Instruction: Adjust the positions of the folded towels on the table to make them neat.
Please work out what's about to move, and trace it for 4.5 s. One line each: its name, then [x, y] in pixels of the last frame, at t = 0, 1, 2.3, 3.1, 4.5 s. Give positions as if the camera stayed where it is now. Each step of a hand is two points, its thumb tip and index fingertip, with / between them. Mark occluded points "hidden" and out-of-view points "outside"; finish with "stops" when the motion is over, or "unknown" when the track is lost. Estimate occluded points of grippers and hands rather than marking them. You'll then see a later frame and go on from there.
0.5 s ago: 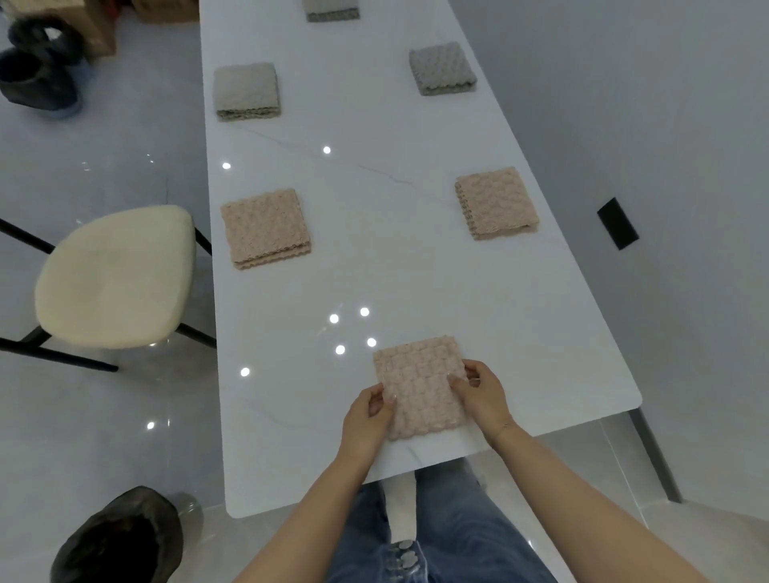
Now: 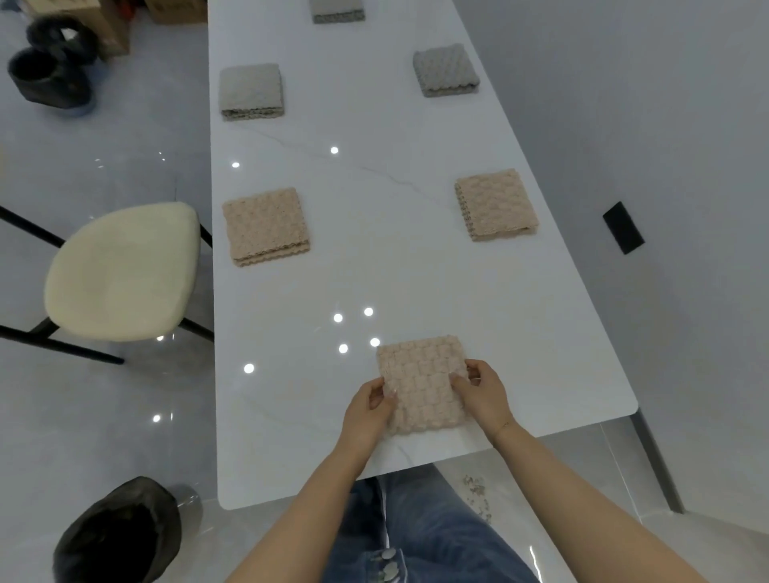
folded beige towel: [267, 225] [267, 225] [268, 225] [267, 229] [303, 164]
left hand: [393, 393]/[389, 381] [198, 308]/[203, 269] [256, 196]/[263, 195] [265, 205]/[267, 208] [258, 152]/[278, 145]
right hand: [454, 373]/[460, 362] [248, 350]/[286, 321] [270, 237]/[274, 245] [274, 231]/[270, 239] [299, 160]/[314, 172]

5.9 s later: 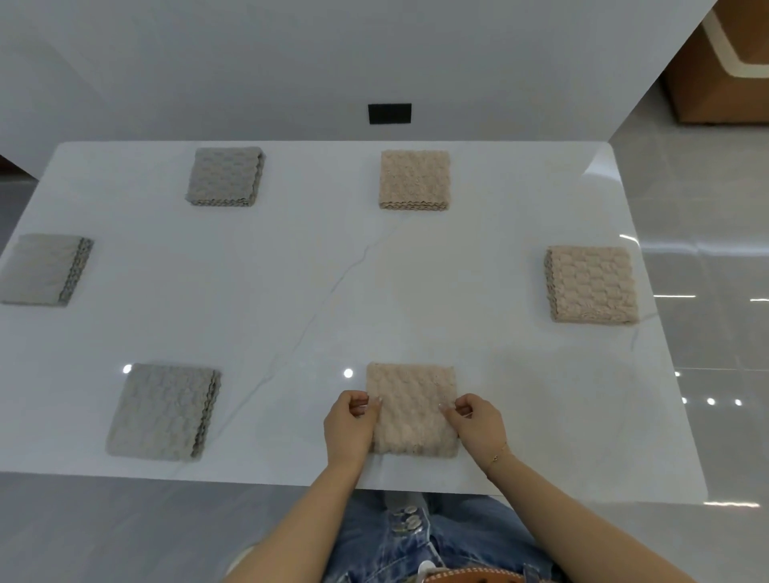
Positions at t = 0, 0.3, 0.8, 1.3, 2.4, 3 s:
folded gray towel: [165, 411] [165, 411] [165, 411] [165, 411] [165, 395] [158, 398]
left hand: [377, 396]/[371, 397] [377, 395]/[373, 399] [366, 393]/[355, 383] [236, 388]/[230, 373] [133, 394]/[131, 387] [301, 406]/[304, 393]
right hand: [442, 404]/[451, 413] [443, 403]/[452, 415] [442, 397]/[453, 372] [294, 399]/[296, 383] [202, 388]/[209, 382] [366, 401]/[370, 388]

